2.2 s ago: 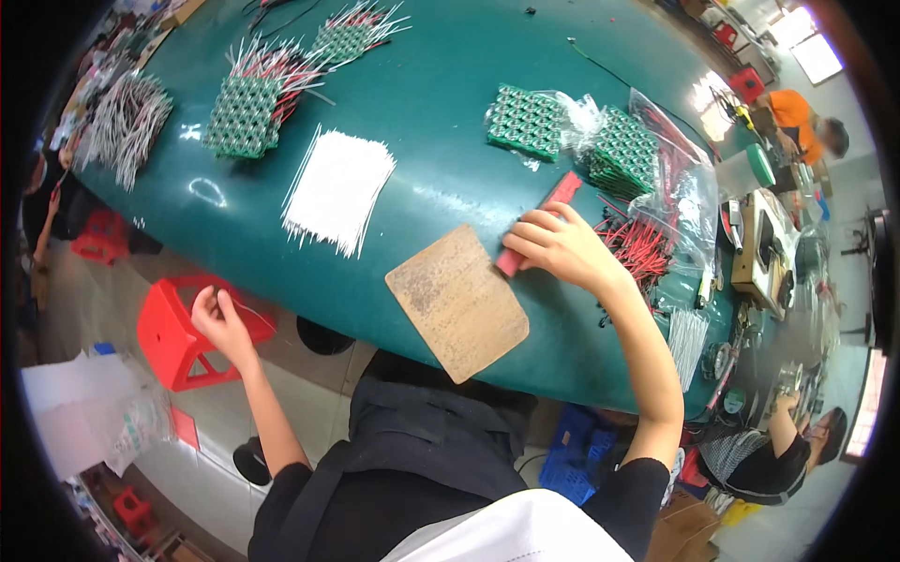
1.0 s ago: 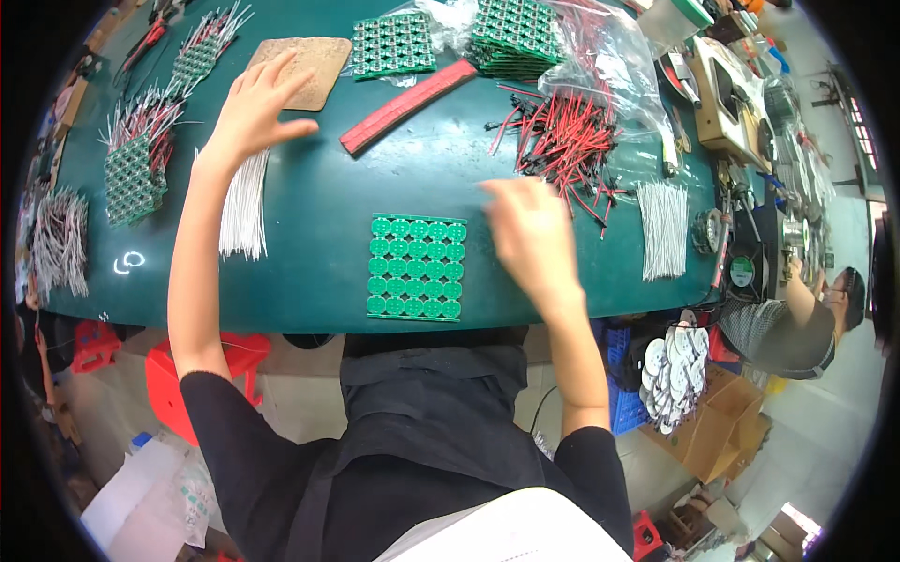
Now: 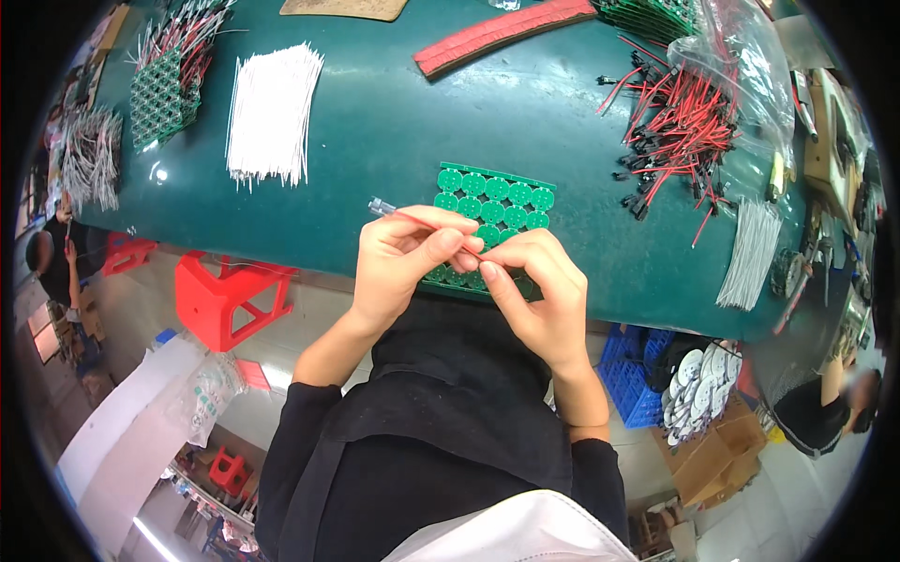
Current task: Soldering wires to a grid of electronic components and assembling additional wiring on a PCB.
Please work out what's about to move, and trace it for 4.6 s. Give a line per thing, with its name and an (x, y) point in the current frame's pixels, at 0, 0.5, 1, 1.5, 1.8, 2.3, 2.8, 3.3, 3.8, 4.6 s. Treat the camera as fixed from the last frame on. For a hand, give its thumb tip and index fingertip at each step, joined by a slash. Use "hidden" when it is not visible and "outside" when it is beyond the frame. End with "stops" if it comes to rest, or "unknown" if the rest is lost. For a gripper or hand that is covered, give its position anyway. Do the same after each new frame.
red-black connector wire: (422, 225) (397, 203) (403, 196) (414, 192) (425, 148) (421, 134) stops
red-black connector wire: hidden hidden (669, 169) (665, 199) (617, 224) (533, 236) (436, 189) (444, 192) (449, 187) (458, 144)
red-black connector wire: hidden hidden hidden hidden hidden hidden (649, 189) (665, 200) (660, 205) (585, 225)
left hand: (459, 242)/(469, 224) (438, 198)/(438, 188) (440, 191)/(437, 181) (446, 190)/(443, 178) (460, 183)/(434, 169) (513, 264)/(514, 244) (463, 189)/(463, 177) (465, 190)/(464, 179) (470, 188)/(466, 181) (521, 249)/(518, 221)
right hand: (481, 269)/(492, 259) (668, 193)/(661, 162) (677, 186)/(678, 157) (669, 203)/(682, 186) (635, 214)/(657, 181) (535, 221)/(542, 176) (653, 205)/(647, 179) (664, 199)/(671, 189) (656, 206)/(672, 196) (589, 214)/(616, 164)

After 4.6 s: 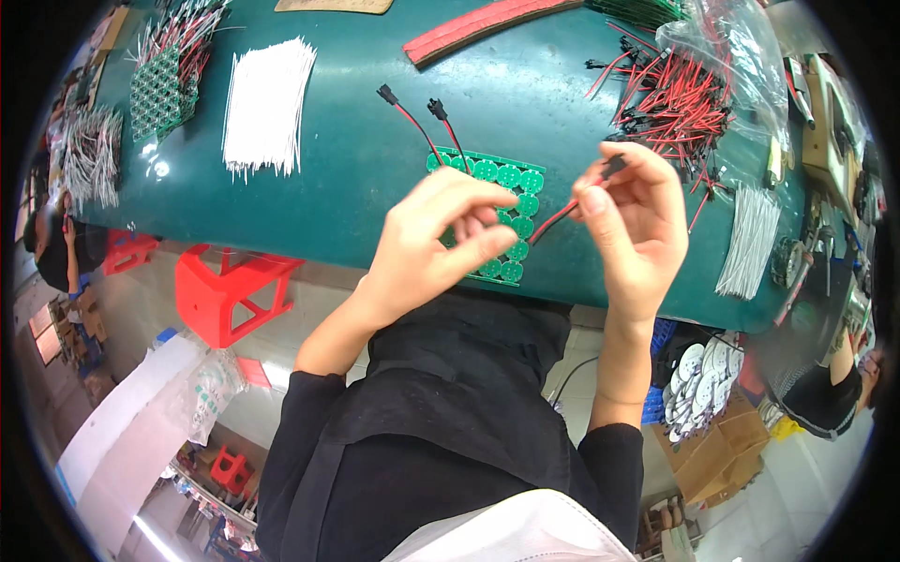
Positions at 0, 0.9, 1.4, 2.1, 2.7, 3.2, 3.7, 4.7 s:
red-black connector wire: (574, 205) (453, 177) (441, 175) (453, 178) (450, 178) (455, 181) (467, 125) (458, 124)
red-black connector wire: hidden (646, 165) (672, 171) (664, 177) (656, 181) (651, 181) (624, 183) (469, 185)
left hand: (511, 233)/(507, 205) (478, 179)/(476, 169) (481, 182)/(471, 175) (481, 179)/(470, 175) (482, 177)/(469, 174) (483, 178)/(470, 175) (493, 172)/(469, 164) (505, 190)/(501, 176)
right hand: (578, 194)/(603, 143) (647, 172)/(654, 152) (677, 170)/(689, 155) (661, 174)/(673, 159) (653, 178)/(665, 162) (646, 179)/(659, 160) (627, 178)/(638, 168) (640, 195)/(628, 162)

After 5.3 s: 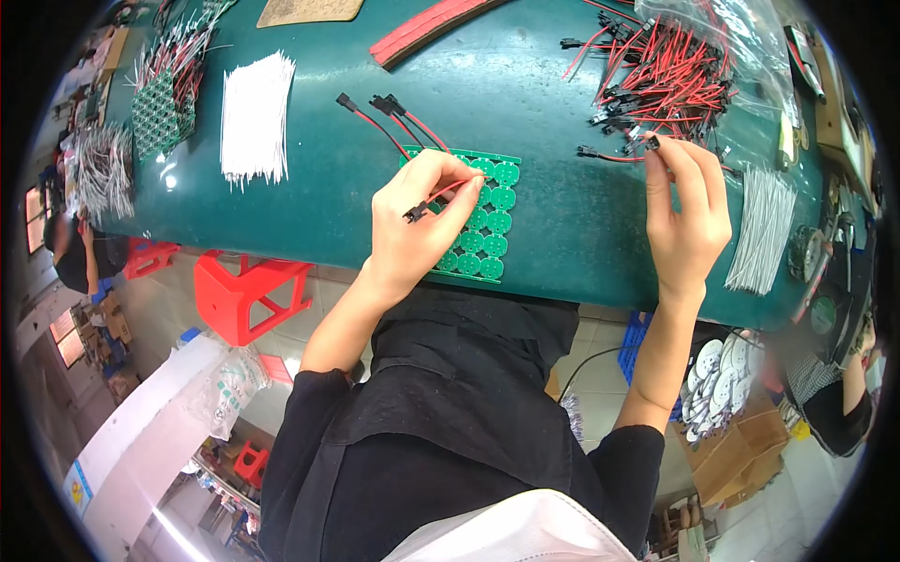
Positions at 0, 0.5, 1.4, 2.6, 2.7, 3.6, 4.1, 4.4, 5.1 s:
red-black connector wire: (440, 194) (445, 206) (467, 126) (452, 118) stops
red-black connector wire: (647, 143) (649, 144) (608, 185) (471, 174) (472, 175) (515, 115) stops
small bunch of gray wires: hidden hidden hidden hidden hidden (761, 243) (768, 251) (771, 254) (740, 279)
left hand: (474, 180)/(468, 172) (474, 183)/(466, 180) (491, 171)/(466, 160) (499, 178)/(490, 169) (501, 179)/(492, 171) (520, 191)/(507, 189) (237, 140)/(232, 141) (257, 126)/(246, 133) (259, 136)/(259, 125)
right hand: (646, 152)/(654, 135) (648, 154)/(658, 138) (617, 173)/(621, 160) (613, 172)/(622, 168) unknown

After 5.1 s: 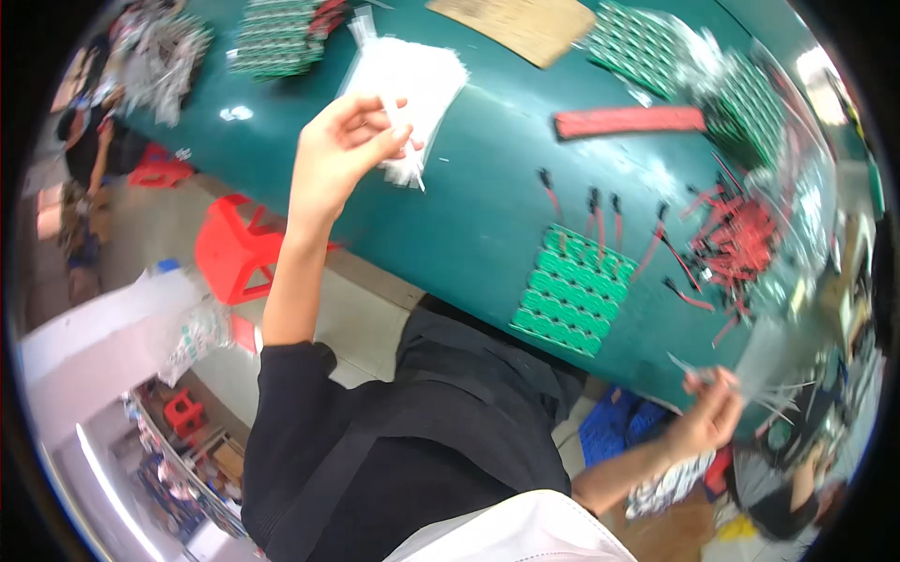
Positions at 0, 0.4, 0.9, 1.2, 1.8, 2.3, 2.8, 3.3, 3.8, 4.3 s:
small bunch of white wires: (392, 112) (474, 194) (548, 316) (452, 207) (459, 193) (494, 208) (498, 207) (502, 206) (524, 207) (565, 230)
small bunch of gray wires: (734, 389) (676, 348) (663, 295) (699, 280) (691, 334) (634, 274) (611, 251) (613, 249) (626, 275) (627, 284)
left hand: (400, 127)/(398, 114) (488, 201)/(491, 189) (548, 320)/(562, 316) (490, 242)/(497, 230) (491, 214)/(493, 201) (528, 236)/(528, 224) unknown
right hand: (722, 383)/(719, 374) (649, 318)/(655, 311) (627, 320)/(632, 305) (673, 300)/(670, 296) (664, 312)/(666, 309) (571, 266)/(581, 256) (555, 250)/(564, 244) (555, 250)/(566, 243) (570, 264)/(583, 250) (578, 262)/(585, 256)

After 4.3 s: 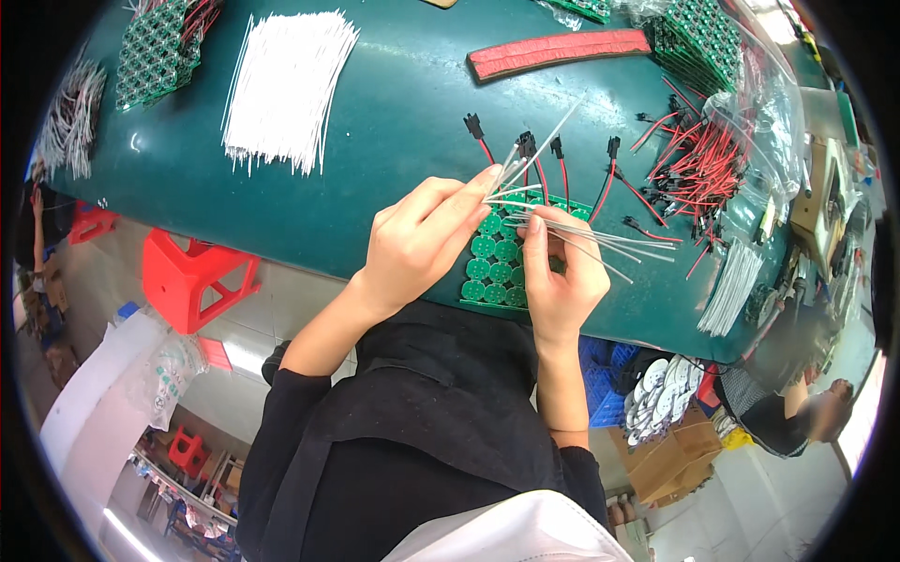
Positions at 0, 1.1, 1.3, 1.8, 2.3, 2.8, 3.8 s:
small bunch of white wires: (512, 187) (468, 202) (467, 201) (531, 201) (482, 204) (476, 199) (502, 182)
small bunch of gray wires: (591, 236) (598, 222) (618, 235) (603, 237) (596, 222) (629, 240) (619, 241)
left hand: (477, 207)/(487, 177) (492, 211)/(494, 199) (490, 210)/(491, 199) (495, 213)/(505, 188) (511, 220)/(514, 206) (512, 218)/(509, 210) (515, 219)/(518, 179)
right hand: (532, 219)/(538, 212) (533, 219)/(552, 193) (558, 224)/(572, 212) (552, 222)/(565, 213) (543, 220)/(560, 204) (571, 228)/(588, 216) (571, 226)/(588, 220)

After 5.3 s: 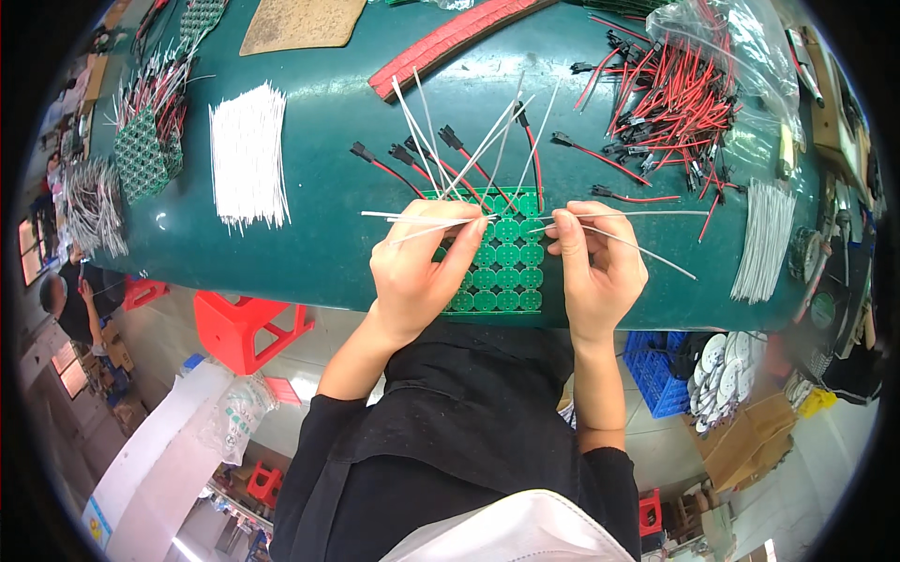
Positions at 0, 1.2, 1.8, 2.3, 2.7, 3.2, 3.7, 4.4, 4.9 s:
red-black connector wire: (634, 198) (634, 198) (634, 198) (634, 198) (634, 198) (634, 198) (632, 196) (545, 294) (461, 256)
small bunch of white wires: (426, 222) (461, 219) (472, 219) (490, 190) (451, 234) (459, 227) (467, 139) stops
small bunch of gray wires: (616, 222) (607, 234) (607, 223) (593, 219) (577, 212) (541, 144) stops
left hand: (479, 222)/(472, 216) (504, 222)/(498, 214) (499, 219)/(497, 207) (509, 217)/(511, 181) (507, 238)/(498, 216) (505, 241)/(498, 230) (523, 233)/(496, 203) (531, 317)/(536, 288) (496, 281)/(504, 259)
right hand: (560, 217)/(570, 207) (555, 214)/(569, 184) (570, 232)/(578, 210) (541, 235)/(560, 226) (534, 233)/(552, 221) (545, 230)/(557, 211) (662, 214)/(668, 199) (552, 305)/(570, 300) (521, 288)/(532, 280)

